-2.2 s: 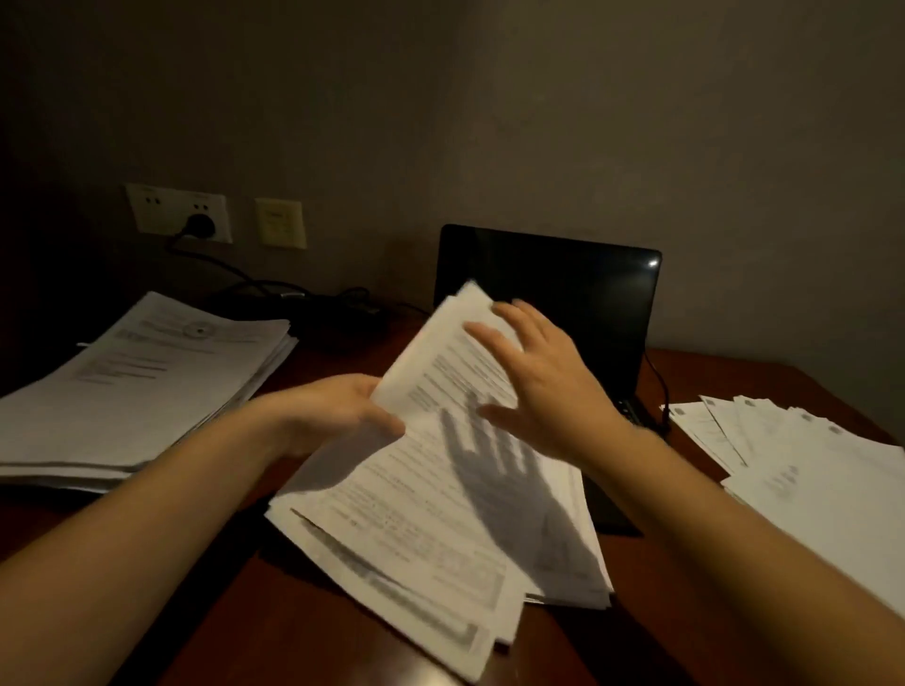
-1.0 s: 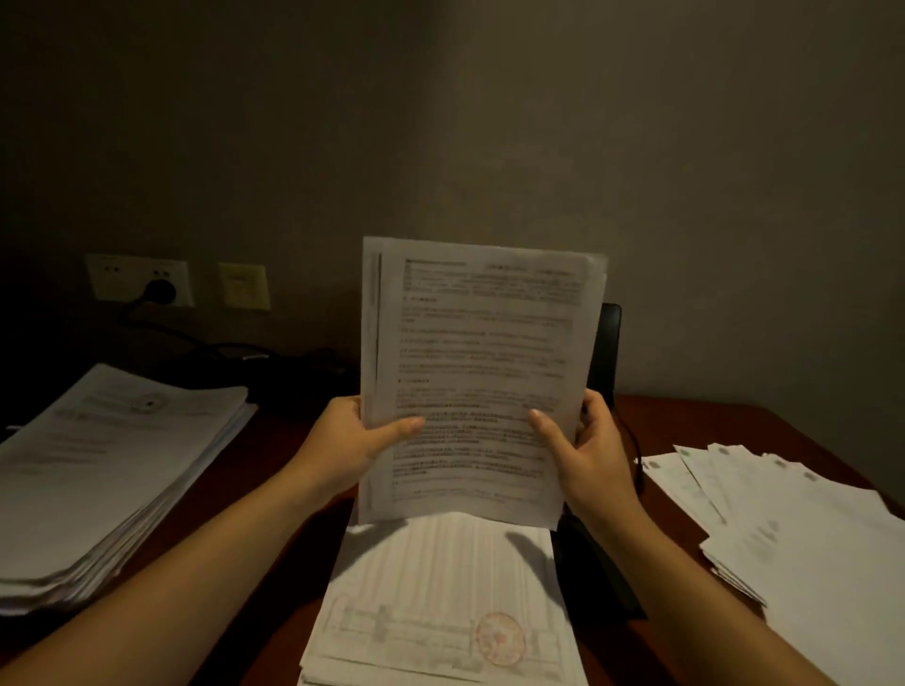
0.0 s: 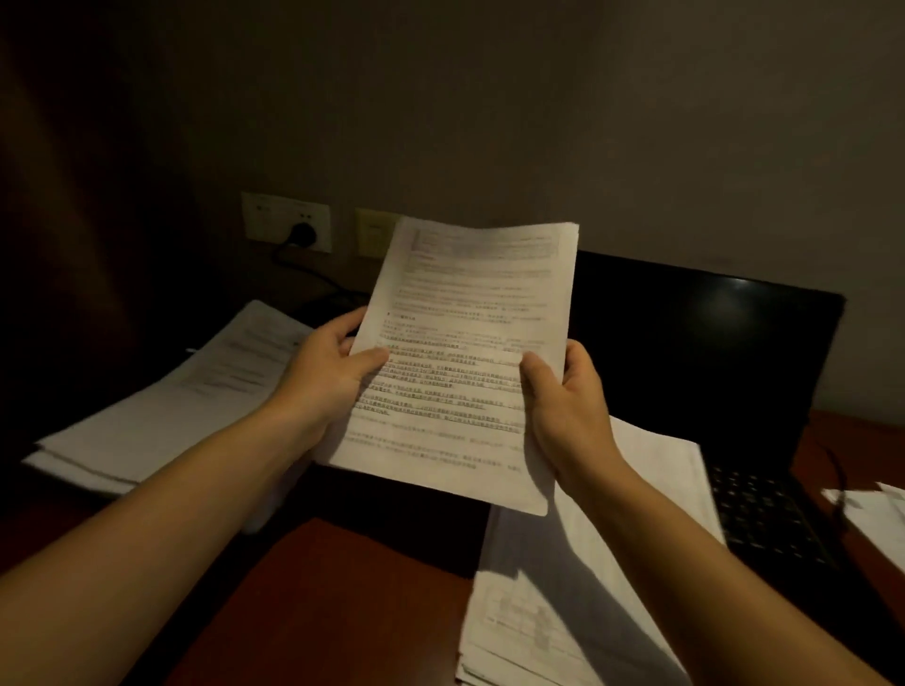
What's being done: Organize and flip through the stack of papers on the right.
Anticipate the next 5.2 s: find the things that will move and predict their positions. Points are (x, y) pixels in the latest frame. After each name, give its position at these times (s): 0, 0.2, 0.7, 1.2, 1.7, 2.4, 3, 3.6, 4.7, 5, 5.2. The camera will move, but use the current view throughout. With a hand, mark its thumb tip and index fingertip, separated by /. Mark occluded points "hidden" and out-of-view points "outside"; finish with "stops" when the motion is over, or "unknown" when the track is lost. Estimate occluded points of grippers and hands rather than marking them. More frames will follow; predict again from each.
sheaf of printed text pages: (460, 356) (338, 376) (203, 401) (198, 400) (331, 445) stops
sheaf of table sheets with red stamp: (580, 566) (580, 566) (580, 566) (580, 566) (580, 566) (580, 566) (600, 547) (597, 545) (577, 559) stops
left hand: (386, 352)/(381, 307) (282, 361)/(290, 320) (159, 386)/(178, 343) (185, 394)/(185, 360) (398, 460)/(407, 397) (607, 643)/(578, 529) (657, 664)/(677, 600) (652, 647)/(641, 594) outside/(709, 623) outside/(696, 649) outside/(688, 632)
right hand: (527, 349)/(530, 343) (424, 366)/(420, 352) (316, 404)/(324, 425) (273, 394)/(319, 398) (423, 429)/(445, 440) outside/(759, 621) (733, 684)/(751, 588) (711, 649)/(745, 653) outside outside outside

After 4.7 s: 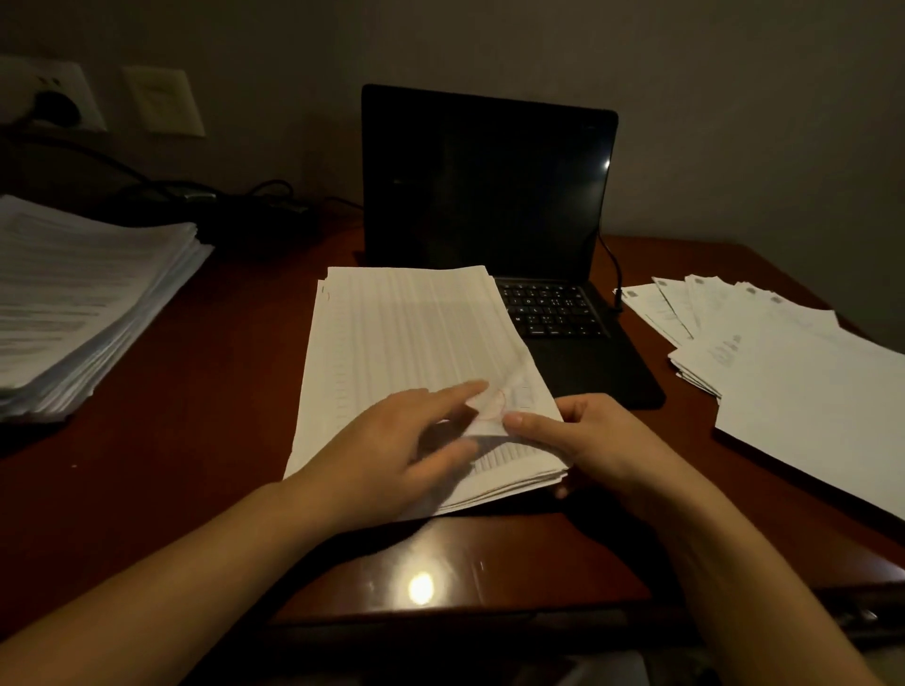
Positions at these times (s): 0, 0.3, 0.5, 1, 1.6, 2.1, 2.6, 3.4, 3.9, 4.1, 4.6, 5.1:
sheaf of table sheets with red stamp: (413, 368) (409, 370) (406, 367) (405, 368) (401, 365) (405, 367) (408, 368) (407, 368) (416, 368) (436, 366) (463, 264) (456, 187)
left hand: (483, 438)/(498, 372) (466, 430)/(491, 394) (482, 444)/(484, 384) (470, 452)/(479, 384) (447, 420)/(453, 325) (473, 452)/(480, 410) (419, 392)/(438, 315) (451, 440)/(471, 387) (449, 441)/(472, 356) (473, 457)/(471, 332) (375, 254)/(357, 223) (396, 236)/(383, 208)
right hand: (504, 415)/(504, 436) (516, 437)/(510, 445) (509, 426)/(510, 446) (509, 431)/(515, 454) (510, 440)/(520, 455) (513, 436)/(511, 455) (519, 440)/(507, 455) (510, 431)/(509, 454) (505, 420)/(544, 427) (551, 340)/(511, 404) (538, 300)/(532, 284) (497, 232)/(518, 202)

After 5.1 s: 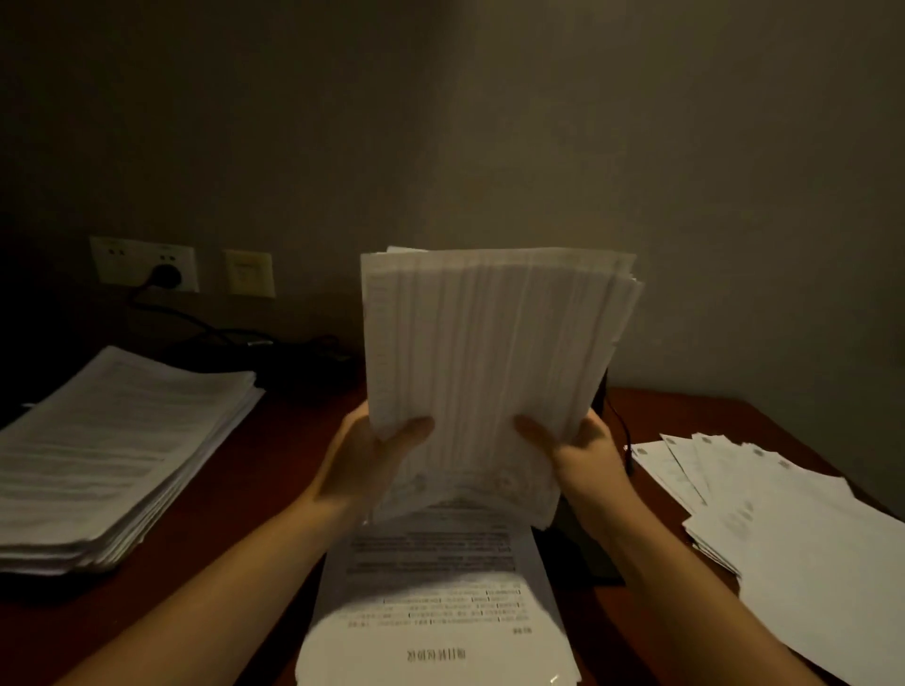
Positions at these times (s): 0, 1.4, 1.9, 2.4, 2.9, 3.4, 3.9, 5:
sheaf of table sheets with red stamp: (484, 379) (417, 340) (368, 387) (186, 451) (146, 464) (149, 458) (123, 425) (123, 425)
titled contract pages with QR code: (438, 601) (438, 601) (438, 601) (438, 601) (438, 601) (438, 601) (438, 601) (384, 578)
left hand: (432, 415)/(422, 390) (366, 312)/(303, 302) (302, 353)/(295, 334) (50, 407)/(56, 368) (10, 426)/(24, 385) (42, 427)/(45, 385) (291, 469)/(299, 447) (386, 463)/(396, 460)
right hand: (517, 419)/(534, 389) (462, 335)/(465, 337) (385, 373)/(390, 360) (237, 431)/(234, 428) (189, 435)/(234, 389) (175, 423)/(210, 406) (406, 472)/(405, 469) (414, 453)/(408, 433)

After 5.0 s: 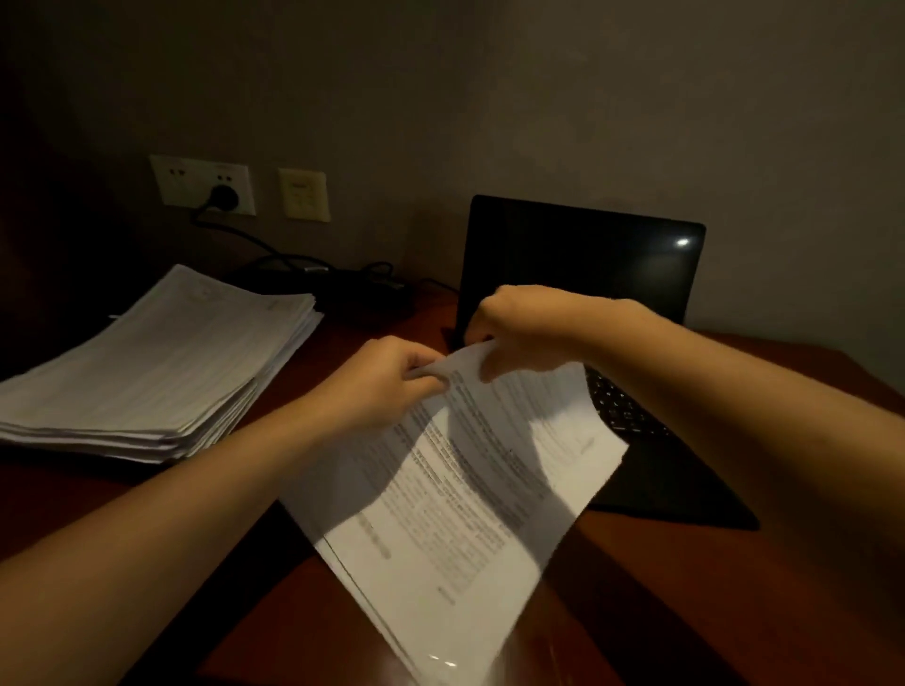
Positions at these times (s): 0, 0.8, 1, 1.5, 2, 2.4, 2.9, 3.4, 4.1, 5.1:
titled contract pages with QR code: (455, 488) (514, 439) (512, 438) (505, 437) (501, 442) (502, 441) (499, 439) (501, 439) (502, 435) (534, 417)
left hand: (451, 382)/(460, 380) (533, 512)/(538, 441) (564, 540)/(564, 456) (554, 511)/(568, 477) (543, 509)/(566, 475) (518, 478)/(559, 431) (511, 478)/(557, 426) (530, 495)/(570, 447) (556, 552)/(558, 502) (480, 395)/(470, 343)
right hand: (478, 374)/(471, 354) (610, 529)/(605, 485) (615, 542)/(633, 450) (602, 528)/(623, 448) (602, 527)/(620, 452) (612, 540)/(621, 454) (615, 542)/(618, 459) (608, 538)/(617, 457) (598, 522)/(619, 458) (626, 440)/(610, 423)

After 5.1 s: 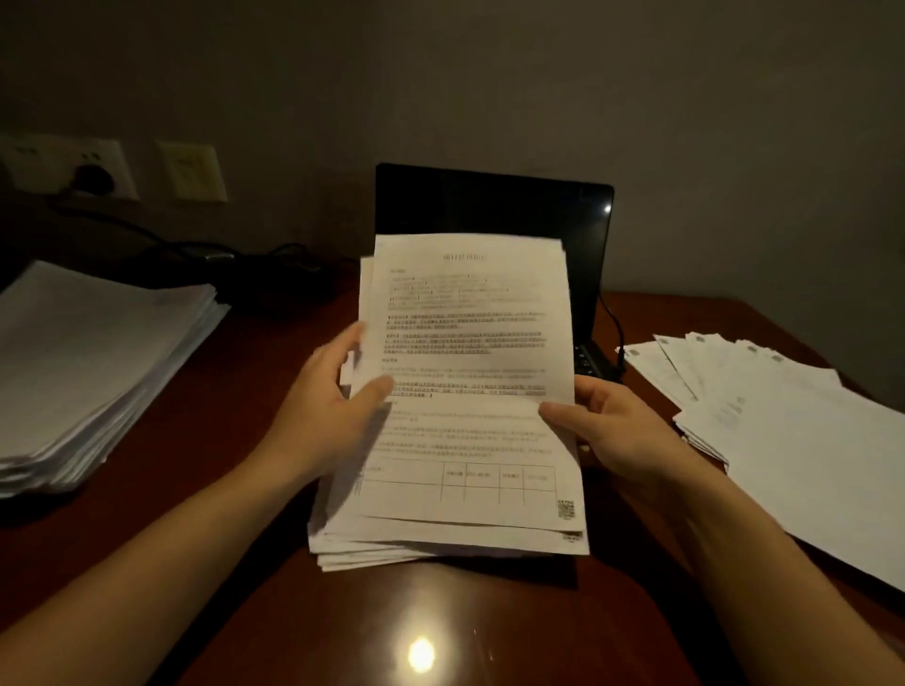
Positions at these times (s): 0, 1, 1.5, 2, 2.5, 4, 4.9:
titled contract pages with QR code: (464, 389) (480, 269) (453, 258) (243, 271) (76, 356) (87, 340) (87, 340)
sheaf of text pages with ragged edges: (410, 560) (410, 560) (410, 560) (410, 560) (410, 560) (410, 560) (442, 427)
left hand: (392, 373)/(379, 319) (392, 287)/(397, 269) (370, 287)/(342, 215) (111, 279)/(84, 205) outside (414, 485)/(410, 411) (484, 539)/(487, 457)
right hand: (543, 403)/(527, 388) (533, 301)/(540, 273) (506, 286)/(506, 261) (297, 253)/(295, 237) (126, 362)/(172, 301) (459, 454)/(455, 435) (516, 503)/(543, 410)

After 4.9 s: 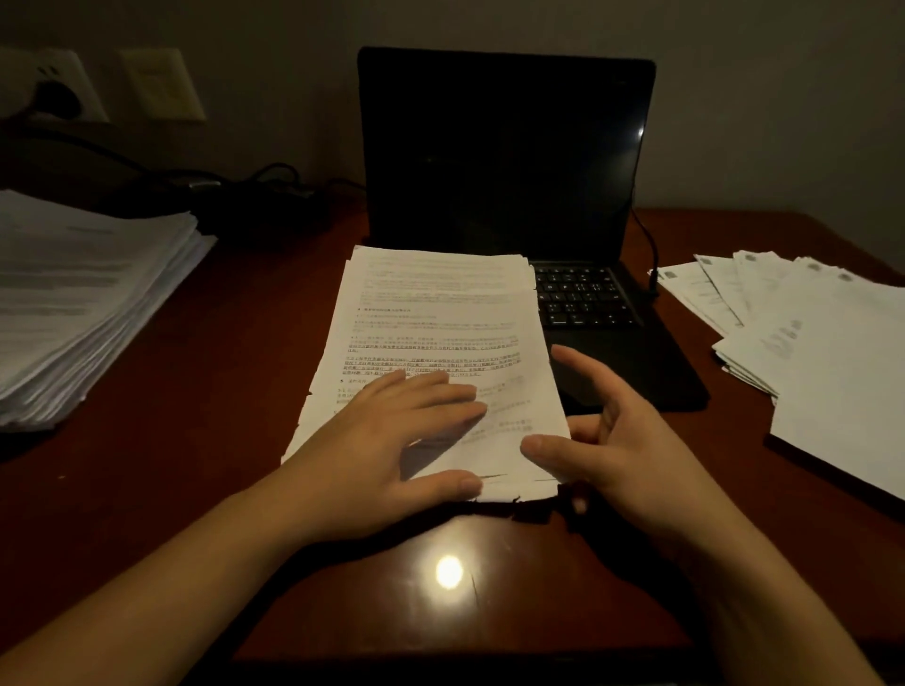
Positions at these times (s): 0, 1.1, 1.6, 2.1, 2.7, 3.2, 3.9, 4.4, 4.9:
sheaf of text pages with ragged edges: (438, 361) (429, 358) (428, 359) (431, 357) (432, 357) (430, 356) (439, 359) (452, 312) (467, 93)
left hand: (484, 482)/(491, 394) (437, 404)/(474, 345) (448, 418)/(470, 350) (426, 418)/(461, 352) (464, 457)/(473, 371) (461, 485)/(480, 407) (453, 433)/(446, 311) (369, 309)/(324, 225) (329, 135)/(328, 109)
right hand: (522, 444)/(557, 340) (534, 446)/(560, 345) (534, 447)/(561, 347) (532, 444)/(562, 345) (515, 429)/(552, 348) (519, 426)/(555, 347) (553, 323)/(517, 395) (539, 325)/(517, 313) (540, 176)/(530, 148)

